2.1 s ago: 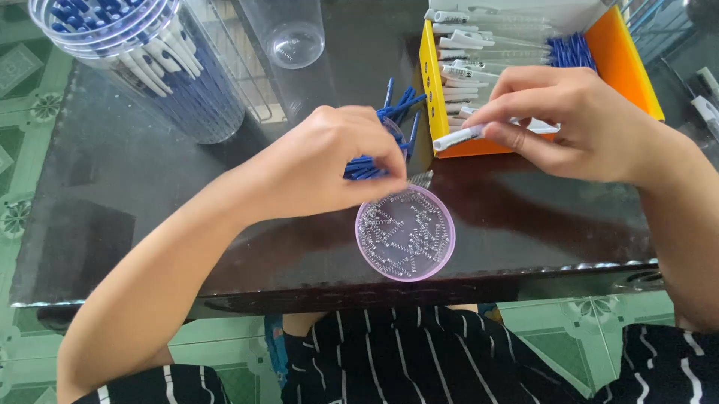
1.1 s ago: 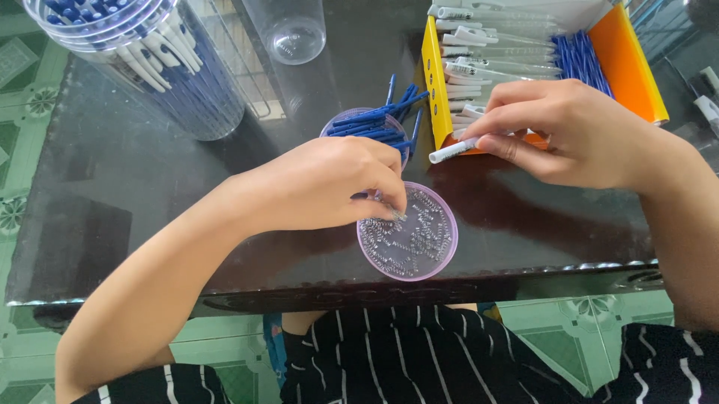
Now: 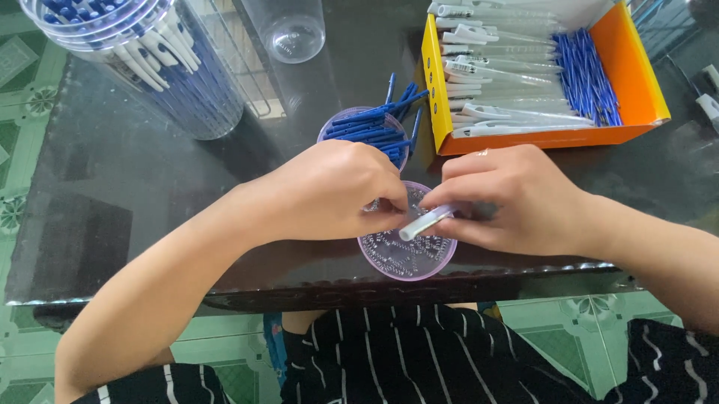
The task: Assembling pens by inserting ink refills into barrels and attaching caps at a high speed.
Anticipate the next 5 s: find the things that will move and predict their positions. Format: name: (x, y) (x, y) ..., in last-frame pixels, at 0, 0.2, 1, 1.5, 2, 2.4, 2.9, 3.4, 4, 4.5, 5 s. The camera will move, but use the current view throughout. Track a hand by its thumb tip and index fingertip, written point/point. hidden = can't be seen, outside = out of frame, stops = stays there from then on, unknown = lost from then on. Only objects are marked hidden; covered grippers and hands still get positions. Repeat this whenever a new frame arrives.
clear pen barrel with white clip: (452, 211) (450, 206) (444, 181) (443, 184) (453, 182) (486, 137) (601, 31) outside (494, 163) (479, 142) (479, 133)
small metal spring: (402, 211) (399, 208) (386, 197) (388, 199) hidden hidden hidden hidden hidden hidden hidden
thin blue ink refill: hidden hidden hidden hidden hidden hidden hidden (602, 4) (428, 157) (385, 91) (394, 93)
left hand: (403, 223)/(397, 222) (405, 218)/(406, 218) (377, 208)/(342, 217) (382, 212)/(347, 221) (408, 194)/(379, 200) (426, 236)/(387, 192) (411, 195)/(384, 188) (408, 183)/(388, 175) (401, 127)/(408, 132) (312, 35)/(327, 59) (322, 48)/(336, 63)
right hand: (429, 234)/(426, 210) (437, 217)/(429, 207) (434, 193)/(422, 182) (435, 196)/(420, 172) (447, 198)/(423, 179) (457, 201)/(450, 153) (602, 73)/(615, 55) (602, 18)/(628, 29) (452, 200)/(474, 171) (476, 160)/(445, 122) (482, 147)/(448, 113)

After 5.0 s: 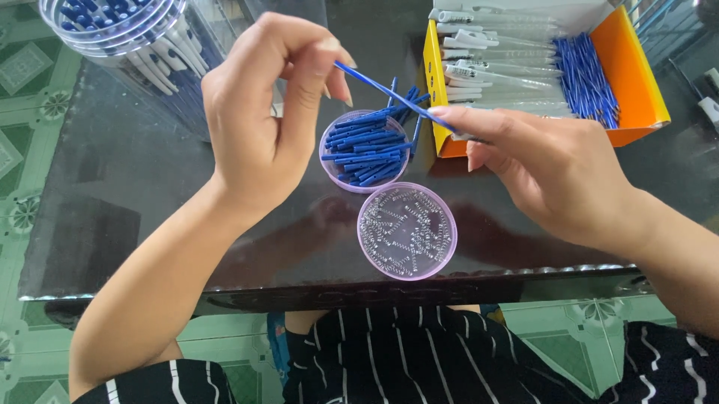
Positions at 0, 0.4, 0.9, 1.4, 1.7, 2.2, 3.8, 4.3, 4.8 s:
clear pen barrel with white clip: (477, 135) (494, 114) (497, 98) (498, 113) (505, 118) (502, 121) hidden hidden hidden
thin blue ink refill: (393, 95) (439, 100) (442, 84) (437, 98) (431, 105) (428, 110) hidden hidden hidden
clear pen barrel with white clip: hidden hidden hidden hidden hidden hidden (502, 77) (499, 77) (567, 25)
left hand: (322, 53)/(337, 67) (372, 137)/(380, 118) (346, 128)/(344, 122) (356, 119)/(351, 112) (365, 126)/(360, 115) (366, 126)/(361, 117) unknown
right hand: (481, 148)/(446, 115) (483, 124)/(458, 93) (497, 103)/(462, 77) (486, 113)/(455, 95) (480, 118)/(450, 102) (474, 123)/(447, 108) (531, 102)/(532, 73) (517, 92)/(506, 65) (560, 46)/(560, 56)

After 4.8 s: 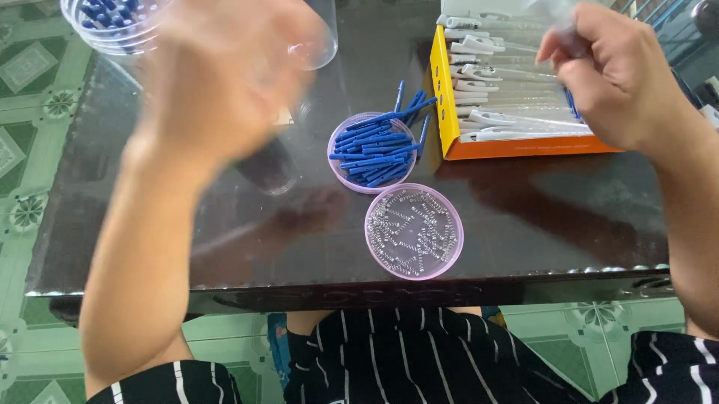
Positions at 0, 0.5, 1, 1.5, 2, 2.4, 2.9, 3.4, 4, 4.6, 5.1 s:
clear pen barrel with white clip: (567, 31) (595, 44) (521, 126) (503, 154) (496, 153) (516, 124) (613, 35) (622, 27) (543, 125) (545, 108) (531, 117)
small metal spring: hidden hidden hidden (433, 185) (432, 162) hidden hidden hidden hidden hidden hidden
thin blue ink refill: hidden hidden hidden hidden hidden hidden hidden hidden (450, 159) (448, 98) (442, 104)
right hand: (560, 51)/(560, 61) (554, 68)/(586, 65) (504, 140)/(490, 131) (481, 174)/(462, 170) (474, 168)/(459, 160) (503, 157)/(499, 136) (605, 79)/(619, 67) (610, 72)/(627, 57) (480, 169)/(500, 153) (516, 112)/(485, 96) (505, 124)/(473, 101)

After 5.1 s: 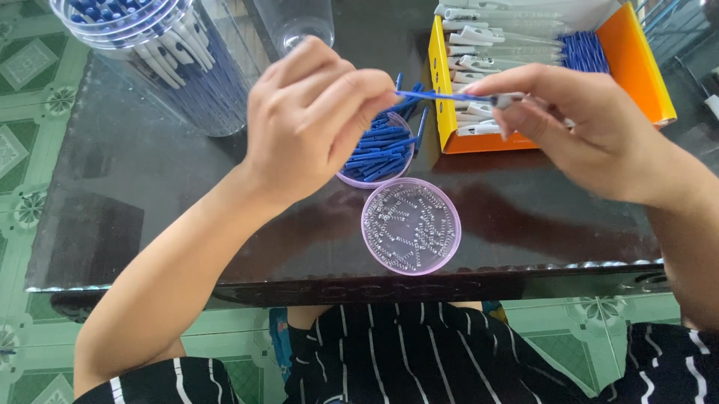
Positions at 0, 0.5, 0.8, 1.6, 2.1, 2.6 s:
clear pen barrel with white clip: (534, 109) (586, 60) (570, 81) (583, 67) (564, 85) (561, 113)
thin blue ink refill: (443, 97) (504, 33) (493, 59) (506, 43) (485, 68) hidden
blue plastic pen plunger: hidden hidden hidden (437, 68) (409, 73) (464, 110)
left hand: (394, 102)/(388, 95) (422, 124)/(412, 115) (428, 133)/(432, 95) (438, 91)/(422, 84) (410, 74)/(401, 71) (442, 120)/(445, 104)
right hand: (507, 116)/(475, 93) (548, 62)/(519, 38) (536, 83)/(506, 60) (546, 68)/(521, 47) (528, 82)/(501, 69) (497, 125)/(494, 71)

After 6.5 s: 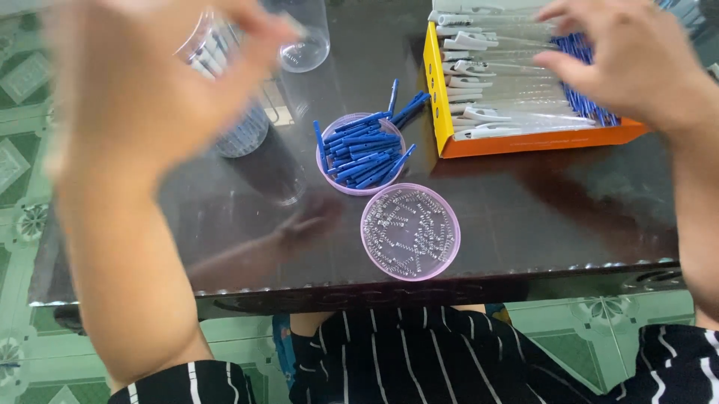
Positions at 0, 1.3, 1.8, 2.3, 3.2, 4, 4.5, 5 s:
clear pen barrel with white clip: hidden (500, 157) (485, 157) (487, 142) outside (519, 91) (532, 116) (536, 77)
small metal spring: hidden (428, 207) (438, 175) hidden hidden hidden hidden hidden
thin blue ink refill: hidden hidden hidden hidden (597, 5) (428, 74) (442, 90) (476, 63)
left hand: (282, 11)/(252, 34) (419, 208)/(415, 210) (436, 187)/(440, 171) (458, 206)/(449, 119) (418, 123)/(404, 133) (359, 45)/(369, 45) (391, 76)/(404, 74) (389, 75)/(377, 87)
right hand: (540, 61)/(547, 19) (482, 178)/(459, 173) (473, 180)/(453, 166) (471, 164)/(474, 135) (594, 24)/(632, 10) (514, 100)/(486, 87) (497, 123)/(475, 97) (525, 78)/(496, 60)

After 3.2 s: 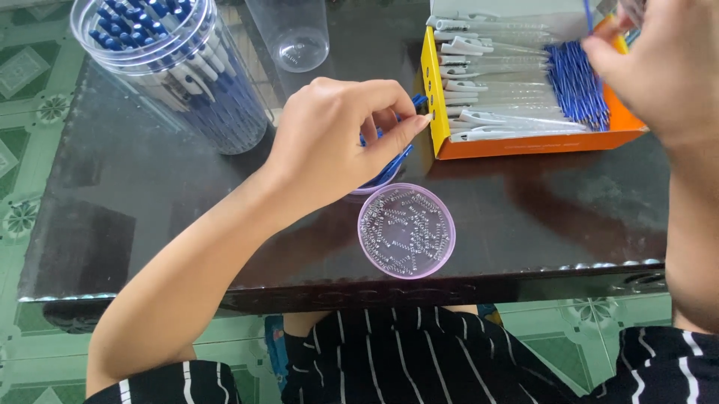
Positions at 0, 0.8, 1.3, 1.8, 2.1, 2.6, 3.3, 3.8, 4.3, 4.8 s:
clear pen barrel with white clip: (631, 11) (515, 94) (527, 118) (532, 81) (550, 90) (564, 94) (561, 105) (548, 129) (547, 129) (533, 149)
thin blue ink refill: (589, 16) (431, 73) (442, 90) (475, 66) (473, 71) (469, 72) (457, 87) hidden hidden hidden
blue plastic pen plunger: (393, 97) (393, 97) (393, 97) (393, 97) (398, 92) (406, 84) (411, 82) (444, 133) (428, 129) (437, 154)
left hand: (419, 122)/(405, 132) (365, 43)/(375, 44) (395, 74)/(407, 73) (389, 77)/(377, 88) (398, 95)/(389, 86) (401, 96)/(396, 84) (411, 95)/(400, 80) (428, 120)/(417, 131) (403, 146)/(400, 124) (431, 163)/(420, 146)
right hand: (586, 33)/(621, 21) (510, 102)/(484, 89) (494, 124)/(473, 99) (521, 81)/(493, 64) (522, 85)/(493, 70) (516, 84)/(489, 70) (503, 93)/(484, 84) (480, 124)/(454, 117) (480, 129)/(475, 101) (457, 155)/(459, 134)

